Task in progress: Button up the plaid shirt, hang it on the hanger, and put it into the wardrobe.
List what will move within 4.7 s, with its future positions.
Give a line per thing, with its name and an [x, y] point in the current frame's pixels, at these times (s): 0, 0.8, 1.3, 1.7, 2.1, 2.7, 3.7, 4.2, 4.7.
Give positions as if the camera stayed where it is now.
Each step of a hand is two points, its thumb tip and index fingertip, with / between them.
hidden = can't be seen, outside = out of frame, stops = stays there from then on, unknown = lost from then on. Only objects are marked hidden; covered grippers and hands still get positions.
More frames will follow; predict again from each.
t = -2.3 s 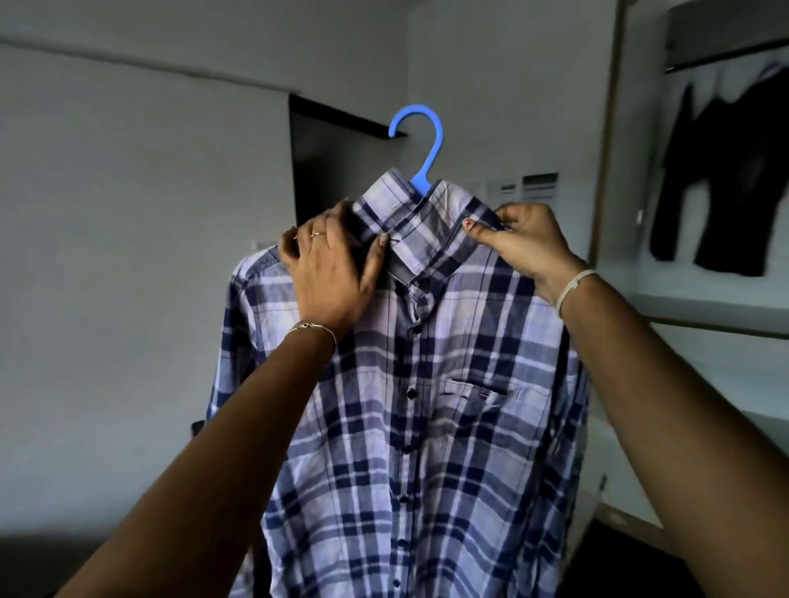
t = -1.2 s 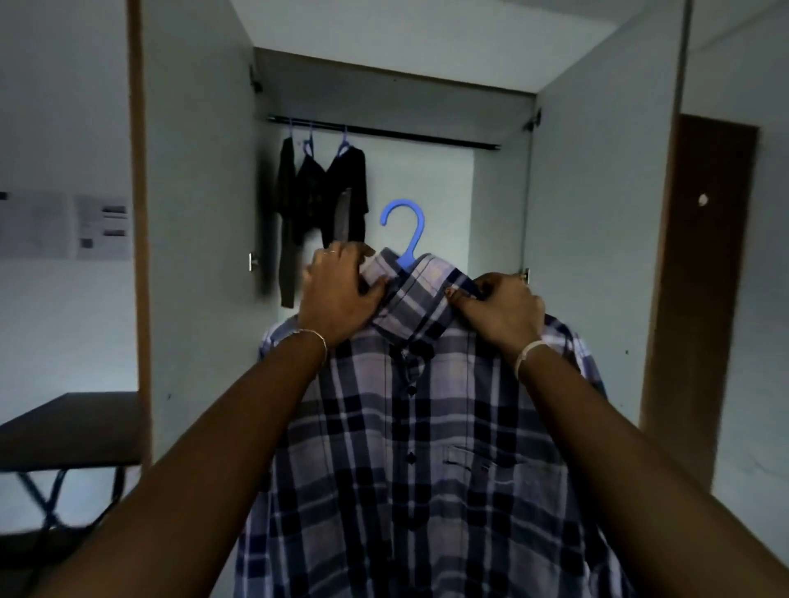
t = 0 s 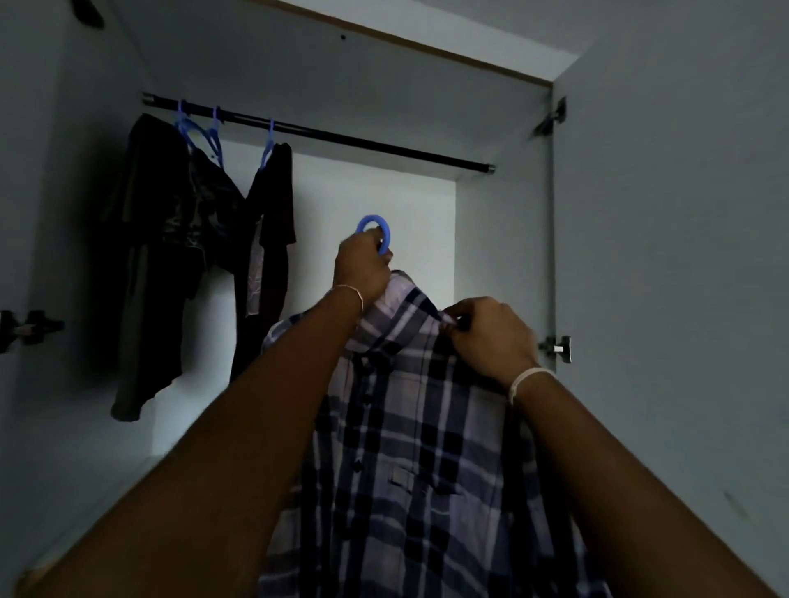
purple plaid shirt: [413, 450] [350, 345] [351, 304] [356, 290] [337, 275] [316, 266] [321, 280] [325, 315] [321, 295]
blue plastic hanger: [383, 247] [342, 215] [350, 197] [341, 168] [321, 151] [306, 142] [304, 160] [313, 144] [313, 144]
left hand: [380, 255]/[382, 254] [363, 235]/[349, 227] [341, 244]/[324, 236] [310, 254]/[290, 246] [301, 241]/[286, 232] [298, 225]/[291, 217] [316, 241]/[304, 228] [314, 284]/[294, 268] [233, 339]/[202, 315]
right hand: [444, 318]/[442, 314] [378, 270]/[375, 261] [373, 214]/[367, 209] [362, 198]/[356, 191] [337, 182]/[332, 176] [320, 169]/[318, 161] [311, 203]/[319, 190] [330, 251]/[338, 243] [311, 302]/[325, 272]

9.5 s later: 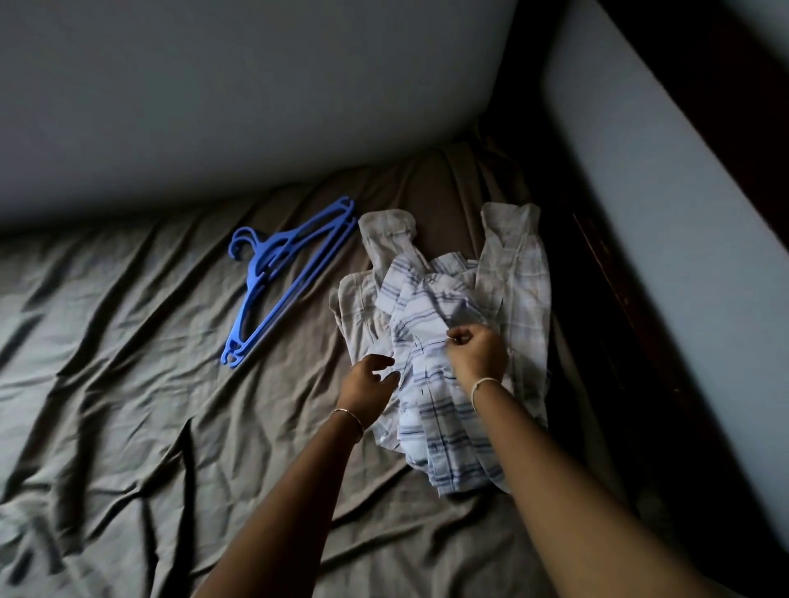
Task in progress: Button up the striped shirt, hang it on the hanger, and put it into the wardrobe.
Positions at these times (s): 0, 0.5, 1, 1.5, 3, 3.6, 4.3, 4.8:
white striped shirt: [434, 376] [455, 405] [528, 423] hidden hidden hidden hidden hidden
left hand: [397, 375]/[394, 364] [399, 402]/[387, 380] [453, 436]/[426, 270] unknown
right hand: [450, 345]/[445, 338] [508, 330]/[484, 338] outside/[737, 324] unknown

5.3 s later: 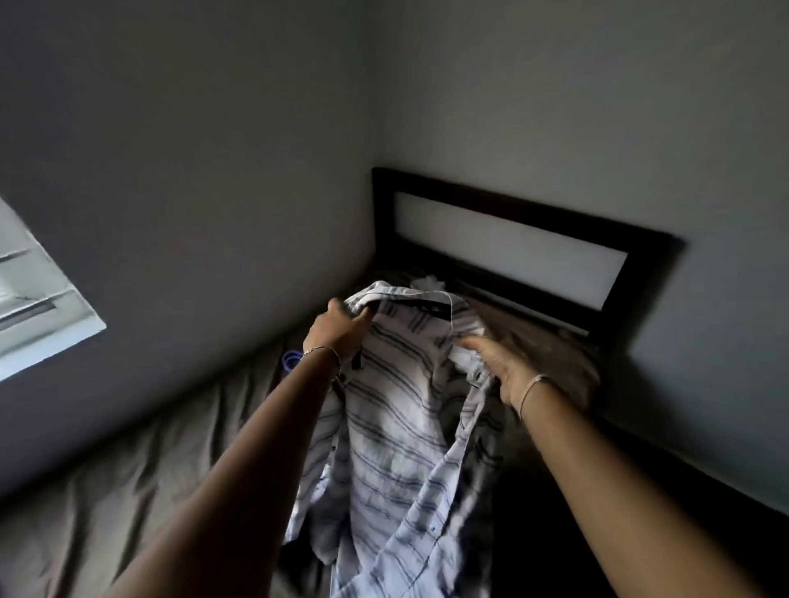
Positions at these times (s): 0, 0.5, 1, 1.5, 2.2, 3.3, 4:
white striped shirt: [394, 444] [434, 449] [437, 469] [431, 473] [428, 486] stops
blue plastic hanger: [317, 358] [317, 358] [317, 358] [317, 358] [317, 358] [315, 359] [330, 318]
left hand: [372, 300]/[346, 313] [427, 315]/[410, 327] [440, 334]/[417, 330] [430, 349]/[412, 336] [368, 390]/[365, 387] [324, 400]/[318, 407] [302, 387]/[300, 384]
right hand: [449, 341]/[453, 360] [483, 372]/[493, 339] [476, 365]/[492, 356] [459, 368]/[481, 340] [405, 388]/[398, 367] [351, 410]/[343, 400] [357, 353]/[355, 355]

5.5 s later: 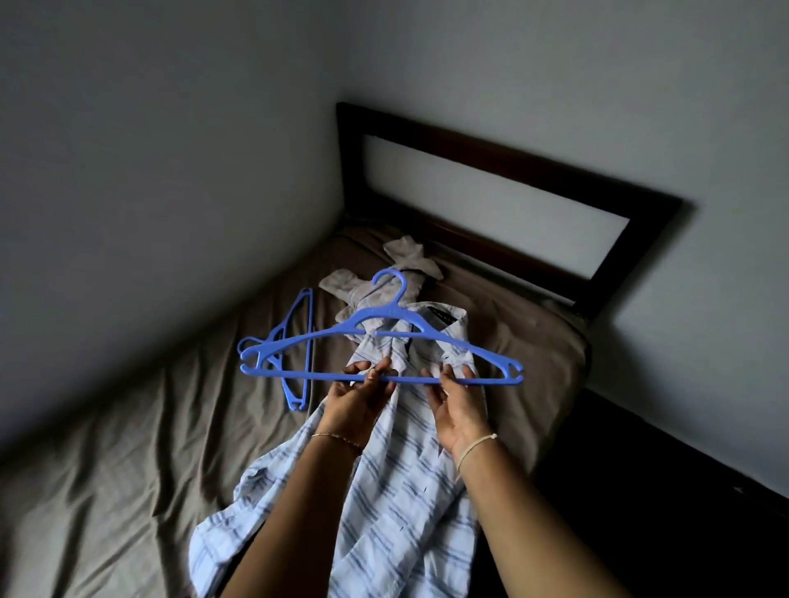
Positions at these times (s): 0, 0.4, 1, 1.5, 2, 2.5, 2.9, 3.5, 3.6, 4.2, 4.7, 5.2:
white striped shirt: [394, 462] [394, 462] [394, 462] [394, 462] [398, 461] [399, 459] [418, 439] [419, 450] [419, 448] [405, 450] [398, 447] [403, 452]
blue plastic hanger: [386, 318] [396, 313] [396, 296] [386, 302] [385, 312] [379, 316] [426, 306] [438, 316] [437, 314] [427, 320] [418, 330] [425, 327]
left hand: [378, 373]/[373, 368] [415, 343]/[410, 333] [411, 340]/[412, 330] [394, 347]/[393, 342] [390, 356]/[389, 353] [387, 361]/[387, 358] [432, 354]/[432, 350] [446, 364]/[439, 360] [429, 367]/[423, 356] [367, 333]/[370, 343] [357, 291]/[358, 297] [409, 351]/[404, 357]
right hand: [438, 372]/[452, 362] [437, 343]/[440, 331] [443, 378]/[441, 362] [455, 393]/[454, 377] [436, 394]/[461, 381] [468, 373]/[471, 373] [477, 343]/[470, 347] [447, 372]/[452, 354] [442, 372]/[445, 342] [428, 351]/[426, 348] [427, 379]/[422, 371] [427, 350]/[424, 352]

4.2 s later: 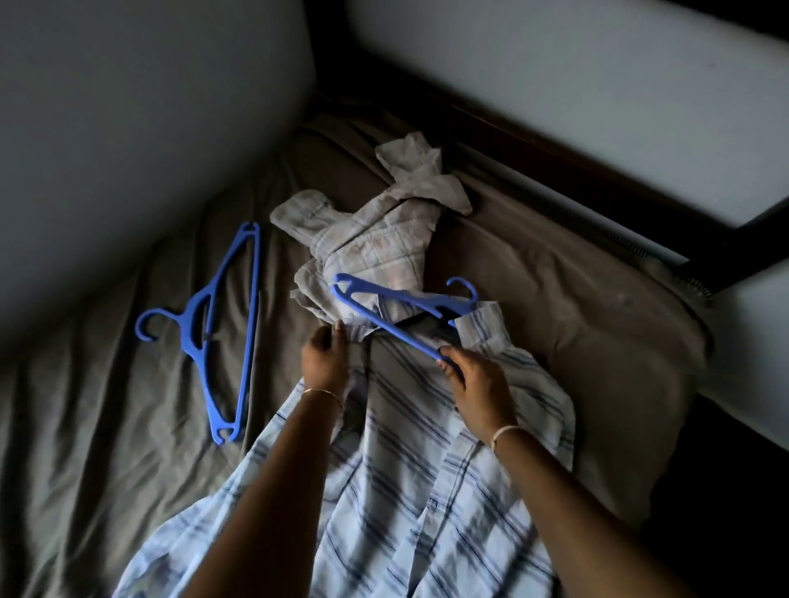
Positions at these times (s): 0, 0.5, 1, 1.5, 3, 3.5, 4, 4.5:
white striped shirt: [401, 469] [388, 478] [396, 479] [401, 476] [403, 465] [404, 469] [406, 469] [414, 470]
blue plastic hanger: [444, 305] [426, 325] [440, 318] [465, 308] stops
left hand: [338, 323]/[343, 337] [307, 259]/[313, 269] [408, 368]/[400, 381] [414, 356]/[397, 351] [402, 370]/[403, 379] [428, 375]/[403, 370] [445, 367]/[439, 353] [459, 347]/[446, 355]
right hand: [443, 361]/[439, 352] [438, 408]/[431, 397] [442, 359]/[436, 358] [478, 419]/[483, 381] [465, 387]/[473, 398] [467, 386]/[462, 386] [452, 389]/[460, 379] [456, 364]/[458, 374]

